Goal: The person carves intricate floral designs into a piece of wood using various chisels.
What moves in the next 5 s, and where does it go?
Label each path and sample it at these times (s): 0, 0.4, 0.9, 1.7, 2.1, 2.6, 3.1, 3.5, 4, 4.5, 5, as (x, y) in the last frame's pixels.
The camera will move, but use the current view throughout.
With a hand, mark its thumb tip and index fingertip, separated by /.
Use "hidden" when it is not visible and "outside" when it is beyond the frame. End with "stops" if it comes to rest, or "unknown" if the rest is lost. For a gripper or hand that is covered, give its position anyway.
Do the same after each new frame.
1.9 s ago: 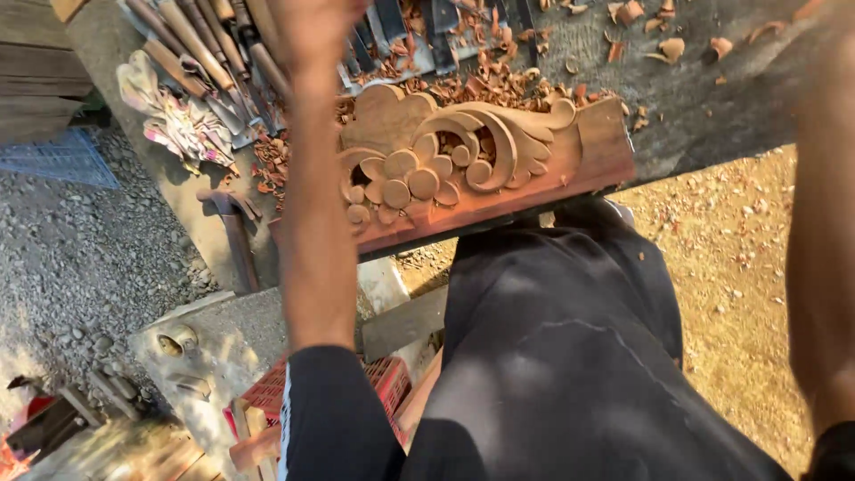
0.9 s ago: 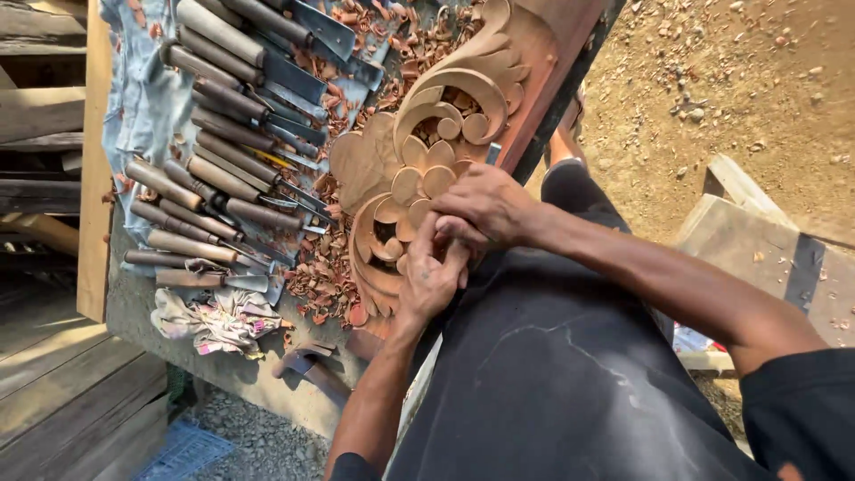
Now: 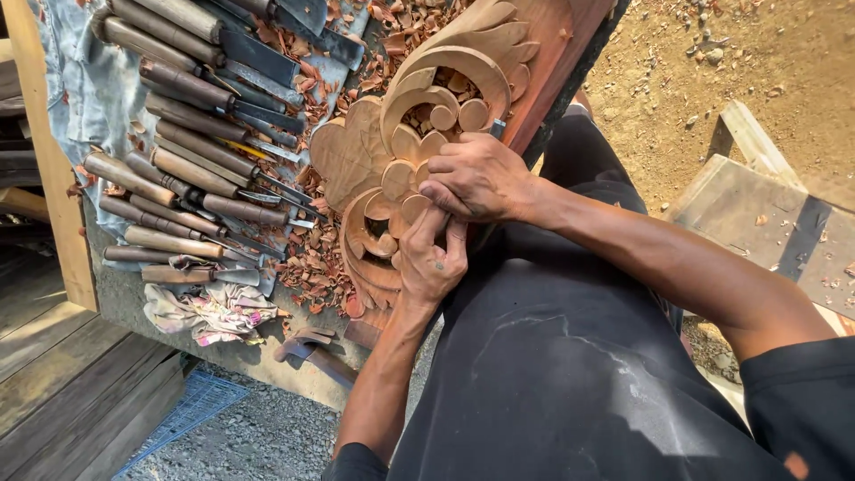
dark-handled carving chisel: (472, 184) (473, 172) (473, 153) (478, 158) (483, 179) (485, 177) (479, 188) (476, 184) (480, 184) (482, 183) (479, 195)
left hand: (462, 212)/(459, 203) (460, 204)/(457, 192) (464, 192)/(464, 182) (465, 197)/(463, 176) (471, 210)/(471, 199) (475, 210)/(475, 200) (473, 227)/(476, 214) (474, 218)/(470, 205) (480, 222)/(477, 211) (482, 223)/(479, 211) (485, 260)/(477, 273)
right hand: (421, 195)/(446, 191) (422, 182)/(444, 180) (424, 174)/(448, 174) (436, 170)/(468, 169) (435, 189)/(460, 185) (437, 188)/(462, 188) (440, 200)/(464, 202) (437, 204)/(456, 198) (440, 200)/(467, 200) (438, 196)/(471, 193) (440, 213)/(469, 210)

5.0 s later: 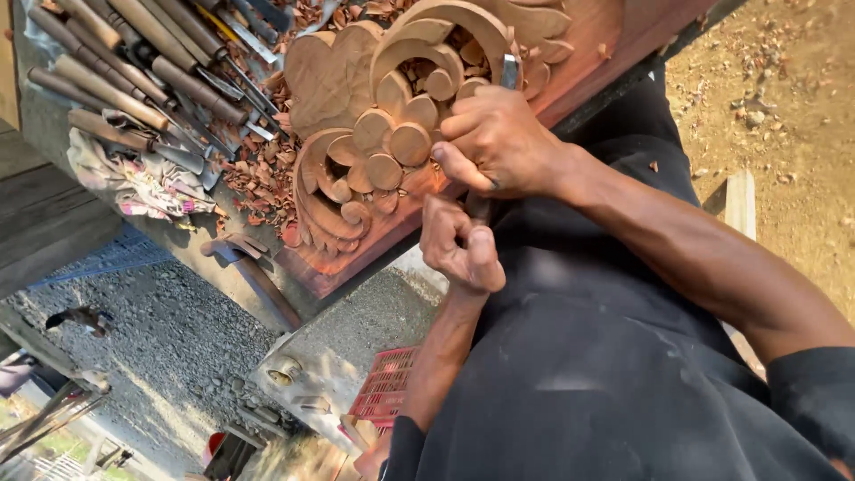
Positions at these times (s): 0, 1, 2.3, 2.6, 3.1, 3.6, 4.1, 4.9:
left hand: (480, 225)/(465, 237) (486, 203)/(478, 183) (488, 217)/(473, 219) (484, 200)/(467, 177) (491, 194)/(467, 169) (488, 187)/(479, 188) (507, 232)/(492, 240) (499, 178)/(490, 171)
right hand: (439, 154)/(476, 159) (438, 170)/(472, 170) (440, 171)/(479, 170) (442, 168)/(474, 167) (448, 164)/(482, 167) (442, 143)/(482, 150) (447, 144)/(468, 138) (454, 139)/(483, 146)

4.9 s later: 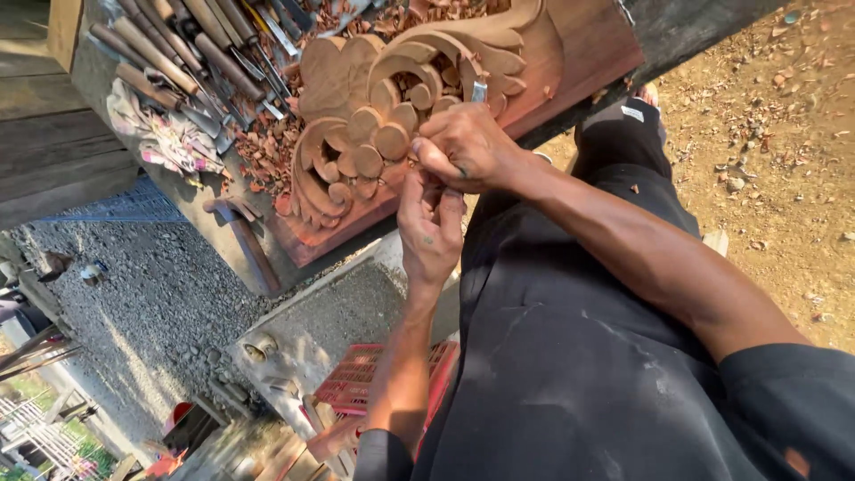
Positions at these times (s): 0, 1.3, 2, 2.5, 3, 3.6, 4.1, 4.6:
dark-handled carving chisel: (457, 148) (467, 151) (466, 150) (455, 147) (281, 252) (283, 220) (373, 176) (365, 148)
left hand: (456, 186)/(449, 179) (463, 191)/(459, 179) (462, 190)/(458, 183) (453, 197)/(445, 176) (290, 273)/(285, 272) (278, 247)/(282, 223) (338, 191)/(347, 178) (340, 153)/(345, 148)
right hand: (420, 147)/(446, 157) (429, 152)/(452, 155) (429, 157)/(460, 158) (434, 163)/(454, 167) (500, 158)/(511, 162) (384, 231)/(377, 211) (353, 207)/(342, 145) (342, 168)/(346, 126)

